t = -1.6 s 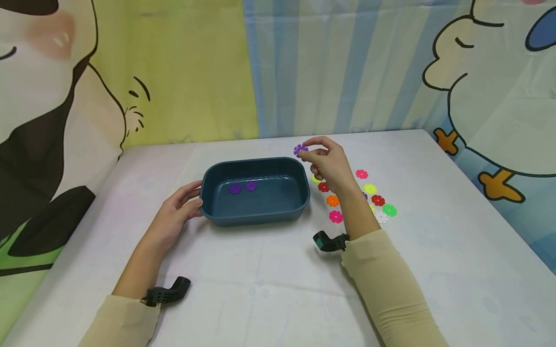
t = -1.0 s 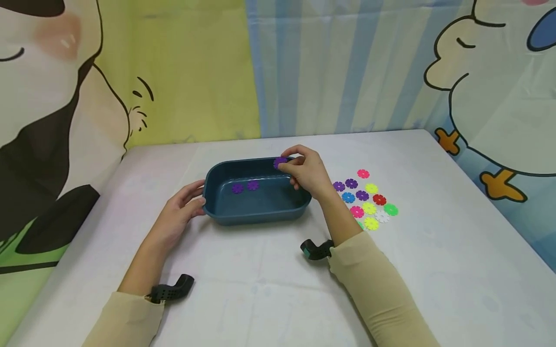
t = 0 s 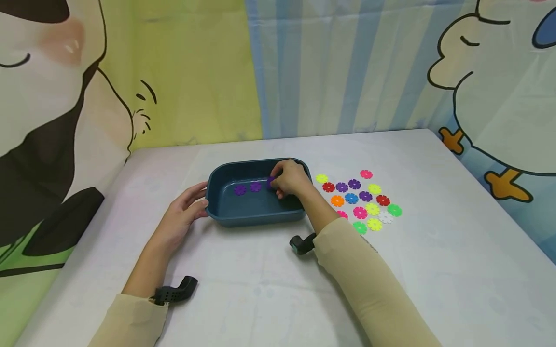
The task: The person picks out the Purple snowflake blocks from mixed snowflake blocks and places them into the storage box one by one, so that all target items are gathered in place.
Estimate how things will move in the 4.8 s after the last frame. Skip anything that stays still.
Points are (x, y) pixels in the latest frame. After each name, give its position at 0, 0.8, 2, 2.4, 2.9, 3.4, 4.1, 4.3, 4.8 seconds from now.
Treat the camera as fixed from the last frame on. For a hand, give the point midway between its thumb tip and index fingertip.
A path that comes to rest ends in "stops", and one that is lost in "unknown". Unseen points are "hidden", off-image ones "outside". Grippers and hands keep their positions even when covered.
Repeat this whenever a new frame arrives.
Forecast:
right hand: (269, 182) (271, 180) (267, 166) (268, 162) (278, 161) (298, 157) (326, 155) (332, 155) (347, 159)

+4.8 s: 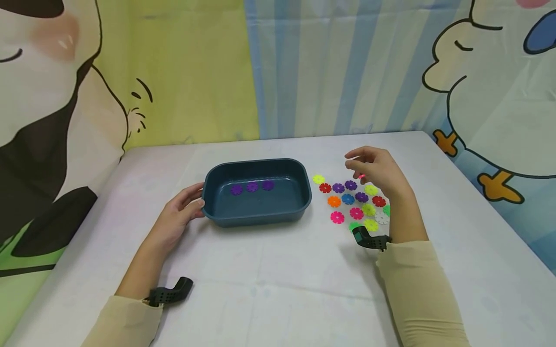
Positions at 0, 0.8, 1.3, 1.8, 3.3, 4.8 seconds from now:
purple snowflake block: (350, 185) (350, 185) (350, 185) (350, 185) (350, 182) (351, 170)
right hand: (344, 159) (350, 169) (357, 172) (356, 177) (351, 181) (352, 167)

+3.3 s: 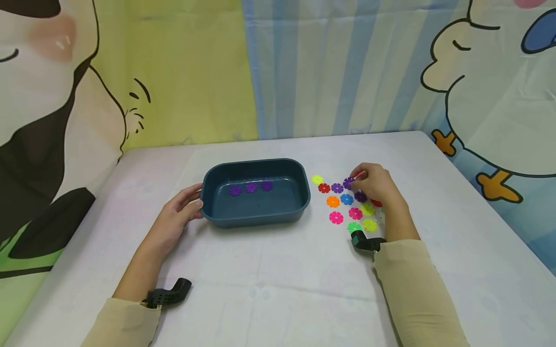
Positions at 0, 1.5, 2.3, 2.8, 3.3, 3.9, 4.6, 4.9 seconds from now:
purple snowflake block: (348, 182) (350, 170) (337, 158) (325, 157) (303, 159) (283, 162) (258, 169) (249, 172)
right hand: (350, 182) (350, 167) (339, 154) (326, 152) (304, 155) (284, 158) (258, 166) (249, 169)

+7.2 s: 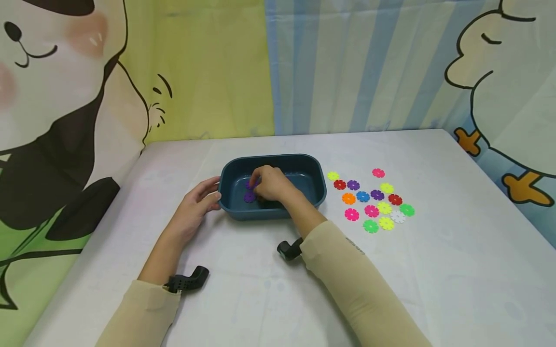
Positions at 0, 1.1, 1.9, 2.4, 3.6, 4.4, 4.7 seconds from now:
right hand: (251, 189) (263, 167) (298, 151) (316, 147) (360, 146) (354, 178) (352, 182)

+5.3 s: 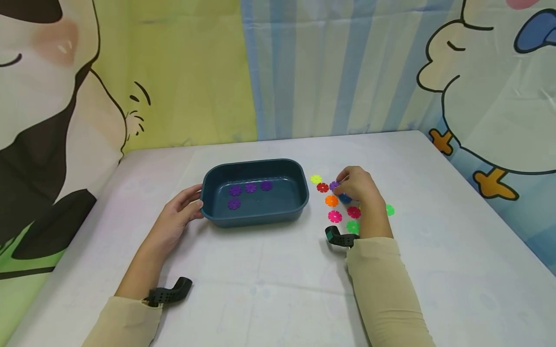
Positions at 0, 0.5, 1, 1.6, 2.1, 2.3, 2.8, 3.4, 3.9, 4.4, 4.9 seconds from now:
purple snowflake block: (334, 186) (333, 183) (332, 174) (332, 161) (330, 156) (327, 155) (321, 154) (312, 156) (306, 156) (298, 157) (285, 163)
right hand: (334, 187) (331, 185) (331, 174) (330, 158) (328, 154) (326, 153) (319, 152) (310, 154) (304, 155) (296, 156) (283, 161)

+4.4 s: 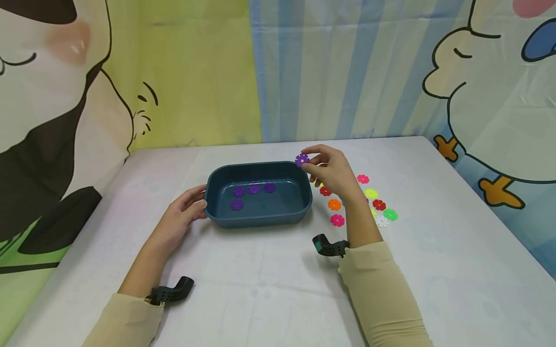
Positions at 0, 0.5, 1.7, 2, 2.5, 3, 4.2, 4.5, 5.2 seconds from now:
purple snowflake block: (302, 160) (289, 165) (255, 185) (253, 191) (253, 198) (255, 199) stops
right hand: (301, 159) (287, 164) (252, 185) (251, 189) (251, 196) (253, 197) (252, 190) (249, 185) (259, 175)

